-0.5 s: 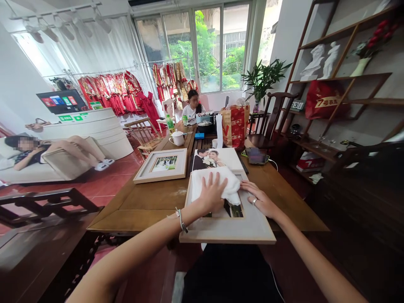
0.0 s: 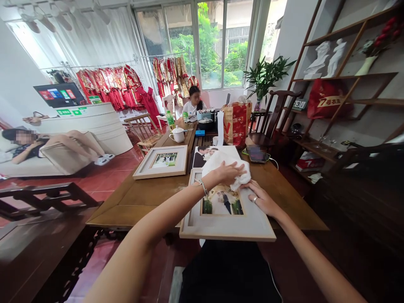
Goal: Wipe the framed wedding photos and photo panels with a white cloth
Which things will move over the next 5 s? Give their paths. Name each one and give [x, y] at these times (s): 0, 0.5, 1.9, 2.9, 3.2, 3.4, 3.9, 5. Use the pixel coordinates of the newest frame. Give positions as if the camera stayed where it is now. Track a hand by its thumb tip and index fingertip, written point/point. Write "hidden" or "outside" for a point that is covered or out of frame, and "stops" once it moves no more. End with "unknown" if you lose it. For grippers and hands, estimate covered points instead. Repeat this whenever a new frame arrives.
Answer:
white cloth: [225, 168] [203, 191] [205, 187] [209, 185] [208, 176] [215, 213] [217, 180] [217, 190]
left hand: [233, 179]/[248, 175] [210, 201]/[224, 191] [211, 203]/[219, 182] [213, 201]/[222, 183] [220, 187]/[221, 175] [231, 235]/[235, 211] [224, 193]/[232, 175] [222, 209]/[235, 190]

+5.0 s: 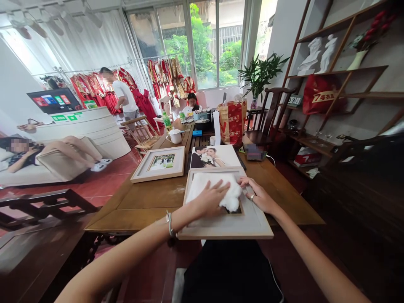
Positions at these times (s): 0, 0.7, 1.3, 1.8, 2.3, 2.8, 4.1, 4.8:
white cloth: [215, 190] [206, 175] [220, 218] [224, 173] [225, 218] [215, 175] [213, 182] [204, 174]
left hand: [220, 209]/[232, 189] [212, 186]/[222, 173] [229, 248]/[243, 216] [236, 179]/[241, 171] [227, 238]/[245, 230] [224, 186]/[229, 168] [222, 196]/[230, 182] [210, 188]/[219, 169]

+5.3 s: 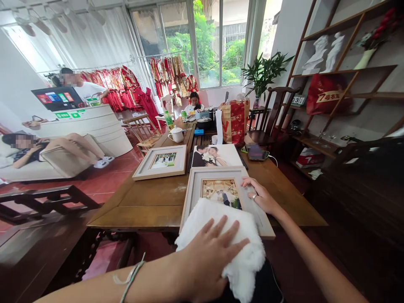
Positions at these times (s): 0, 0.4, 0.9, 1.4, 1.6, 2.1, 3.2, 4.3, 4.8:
white cloth: [222, 241] [204, 185] [203, 183] [209, 196] [204, 176] [209, 233] [202, 189] [239, 233] [217, 191]
left hand: [223, 278]/[250, 241] [208, 198]/[218, 179] [203, 199]/[212, 185] [203, 214]/[217, 192] [200, 190]/[209, 173] [196, 264]/[217, 225] [198, 205]/[207, 184] [238, 262]/[273, 244] [223, 207]/[236, 189]

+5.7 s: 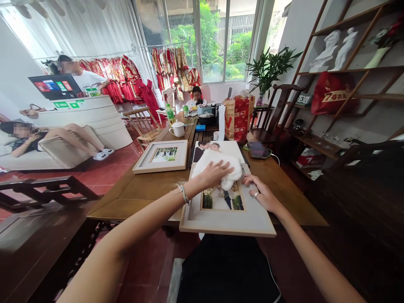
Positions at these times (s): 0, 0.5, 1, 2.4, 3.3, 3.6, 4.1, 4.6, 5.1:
white cloth: [217, 168] [212, 170] [202, 227] [215, 232] [226, 209] [227, 191] [214, 214] [191, 189] [204, 183]
left hand: [216, 177]/[234, 170] [216, 182]/[228, 172] [200, 254]/[224, 222] [213, 263]/[231, 224] [231, 234]/[247, 207] [236, 210]/[242, 187] [223, 229]/[230, 207] [198, 202]/[206, 186] [210, 193]/[218, 176]
right hand: [252, 193]/[246, 187] [251, 192]/[247, 186] [252, 193]/[246, 186] [248, 186]/[239, 176] [249, 185]/[239, 177] [249, 186]/[241, 176] [248, 190]/[239, 176] [248, 190]/[237, 180] [247, 189]/[237, 181]

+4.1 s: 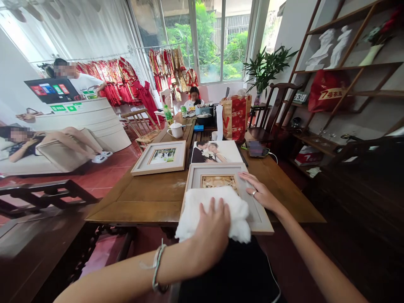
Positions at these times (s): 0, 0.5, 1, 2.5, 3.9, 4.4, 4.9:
white cloth: [213, 214] [191, 190] [202, 184] [201, 179] [235, 216] [229, 170] [185, 239]
left hand: [222, 229]/[229, 207] [198, 203]/[205, 187] [208, 193]/[217, 176] [201, 194]/[211, 177] [229, 235]/[254, 213] [229, 180]/[242, 166] [181, 271]/[209, 232]
right hand: [247, 189]/[237, 176] [247, 189]/[235, 180] [246, 188]/[235, 181] [247, 189]/[236, 182] [245, 189]/[236, 182] [248, 189]/[246, 177] [248, 187]/[248, 177]

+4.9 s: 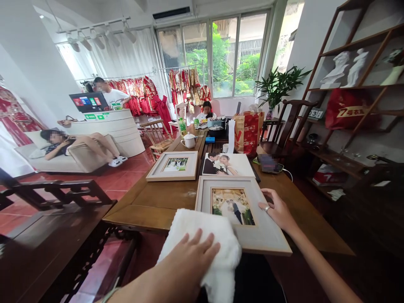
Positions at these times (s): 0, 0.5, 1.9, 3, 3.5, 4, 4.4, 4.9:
white cloth: [202, 246] [153, 209] [152, 199] stops
framed wedding photo with golden backdrop: [234, 208] [233, 210] hidden [172, 157] [174, 160] stops
framed wedding photo on green lawn: [175, 165] [175, 165] [173, 163] hidden hidden hidden [225, 207] [235, 209]
left hand: [192, 282]/[220, 245] [146, 227]/[169, 204] [156, 166]/[153, 171] unknown

